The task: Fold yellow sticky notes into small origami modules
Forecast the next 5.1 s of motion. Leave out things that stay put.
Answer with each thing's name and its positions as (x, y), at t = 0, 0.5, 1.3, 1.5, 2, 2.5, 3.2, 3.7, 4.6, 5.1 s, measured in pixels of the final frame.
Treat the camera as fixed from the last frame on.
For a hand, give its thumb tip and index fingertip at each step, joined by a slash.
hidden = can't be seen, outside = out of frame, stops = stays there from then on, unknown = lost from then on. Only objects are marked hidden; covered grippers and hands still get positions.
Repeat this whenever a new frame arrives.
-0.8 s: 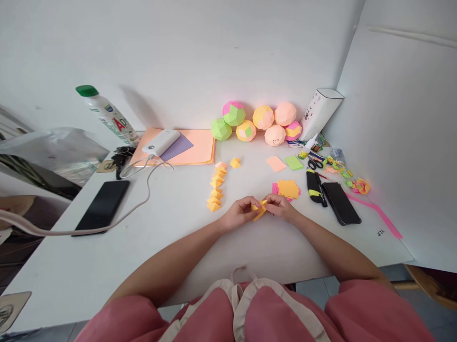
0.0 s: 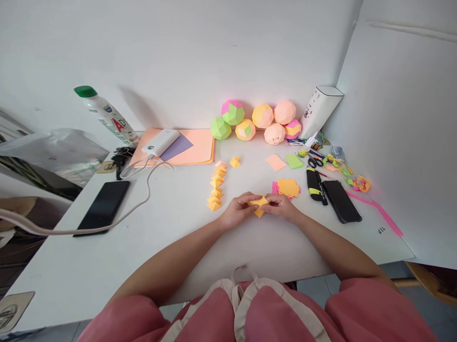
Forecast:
left hand: (258, 207)/(263, 199) (259, 206)/(261, 199) (259, 205)/(260, 204) (260, 204)/(259, 206) (260, 206)/(263, 205) (260, 206)/(265, 205) (261, 204)/(262, 208) (261, 204)/(260, 202) stops
right hand: (263, 208)/(265, 210) (263, 204)/(266, 207) (264, 203)/(265, 202) (265, 202)/(265, 202) (264, 203)/(264, 202) (264, 203)/(264, 202) (266, 201)/(262, 200) (263, 205)/(259, 200) stops

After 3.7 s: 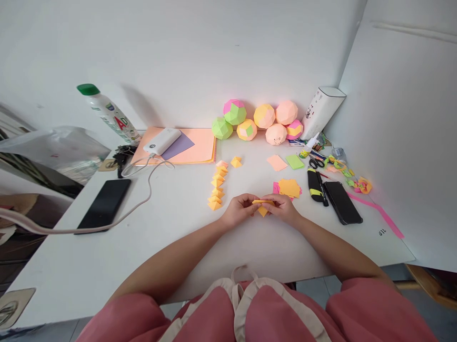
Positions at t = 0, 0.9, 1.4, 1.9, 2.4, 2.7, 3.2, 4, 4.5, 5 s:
left hand: (262, 204)/(260, 203) (261, 206)/(260, 199) (261, 205)/(259, 201) (261, 204)/(259, 205) (260, 204)/(257, 205) (256, 203)/(254, 204) (258, 204)/(257, 203) (256, 205)/(253, 206) (260, 208)/(257, 211) (255, 203)/(251, 207)
right hand: (263, 205)/(259, 201) (263, 204)/(259, 201) (264, 206)/(259, 204) (264, 207)/(259, 206) (264, 206)/(260, 206) (264, 206)/(260, 206) (264, 206)/(260, 207) (264, 206)/(265, 210) (264, 208)/(263, 210) (269, 199)/(269, 202)

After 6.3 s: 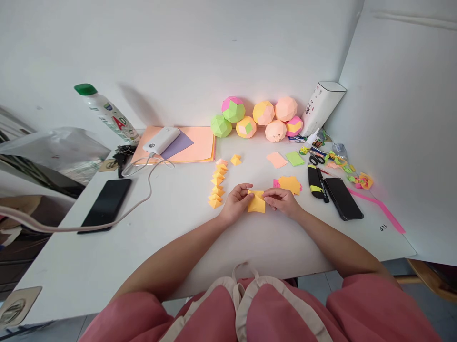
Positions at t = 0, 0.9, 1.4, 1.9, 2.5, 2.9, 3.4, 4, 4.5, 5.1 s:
left hand: (254, 194)/(252, 188) (259, 201)/(259, 192) (259, 202)/(261, 195) (260, 202)/(261, 195) (260, 203)/(261, 195) (260, 201)/(259, 195) (261, 201)/(260, 197) (260, 202)/(263, 203) (260, 202)/(265, 200) (261, 203)/(262, 204)

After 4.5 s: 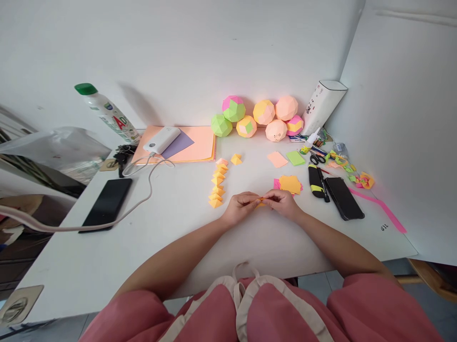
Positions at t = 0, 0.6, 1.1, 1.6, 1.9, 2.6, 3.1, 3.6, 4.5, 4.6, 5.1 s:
folded yellow sticky note: (261, 202) (258, 204) (259, 208) (259, 208) (260, 209) (260, 208) (260, 206) (261, 205) (262, 198) (259, 192) (259, 199)
left hand: (260, 202)/(266, 200) (261, 203)/(263, 204) (261, 204)/(261, 206) (260, 204)/(261, 206) (261, 204)/(262, 206) (261, 204)/(262, 207) (260, 200)/(257, 204) (258, 200)/(252, 206) (259, 196)/(256, 200) (257, 193)/(254, 197) (260, 198)/(256, 189)
right hand: (264, 201)/(263, 201) (263, 203)/(263, 204) (262, 204)/(262, 206) (262, 205)/(262, 206) (262, 205)/(264, 207) (263, 206)/(268, 211) (264, 202)/(264, 205) (264, 201)/(266, 205) (265, 201)/(264, 198) (264, 202)/(262, 196) (266, 200)/(260, 193)

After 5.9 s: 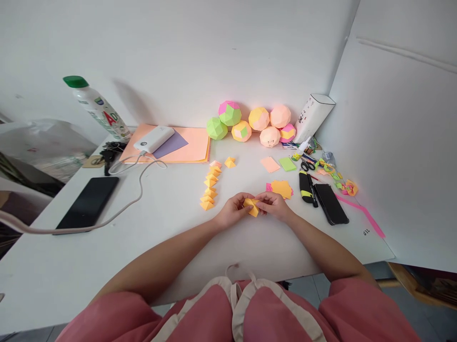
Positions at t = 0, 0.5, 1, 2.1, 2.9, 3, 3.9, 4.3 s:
left hand: (253, 206)/(253, 200) (253, 205)/(252, 200) (253, 204)/(253, 200) (252, 204)/(256, 205) (252, 205)/(257, 205) (253, 205)/(256, 205) (252, 208)/(251, 212) (252, 208)/(248, 212)
right hand: (257, 204)/(256, 201) (257, 205)/(254, 201) (256, 206)/(253, 202) (255, 205)/(254, 203) (255, 205)/(255, 205) (255, 204)/(255, 205) (253, 209)/(256, 214) (254, 209)/(255, 213)

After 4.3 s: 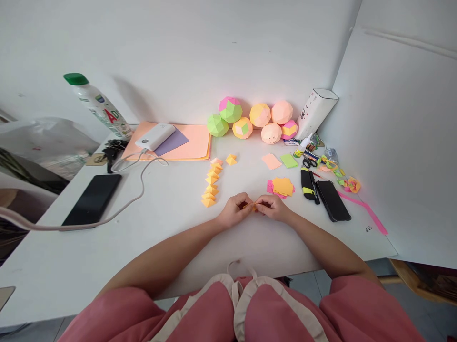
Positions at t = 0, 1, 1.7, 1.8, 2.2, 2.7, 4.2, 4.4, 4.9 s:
folded yellow sticky note: (255, 207) (255, 206) (252, 197) stops
left hand: (253, 205)/(250, 209) (255, 202)/(249, 206) (250, 193)/(255, 202) (249, 193)/(254, 202) (251, 193)/(252, 205) (252, 195)/(255, 204) (253, 204)/(259, 207) (252, 204)/(259, 205) (255, 203)/(253, 206)
right hand: (256, 206)/(256, 210) (258, 202)/(259, 206) (261, 201)/(256, 203) (259, 203)/(254, 205) (257, 205)/(252, 207) (257, 205)/(252, 208) (256, 201)/(257, 201) stops

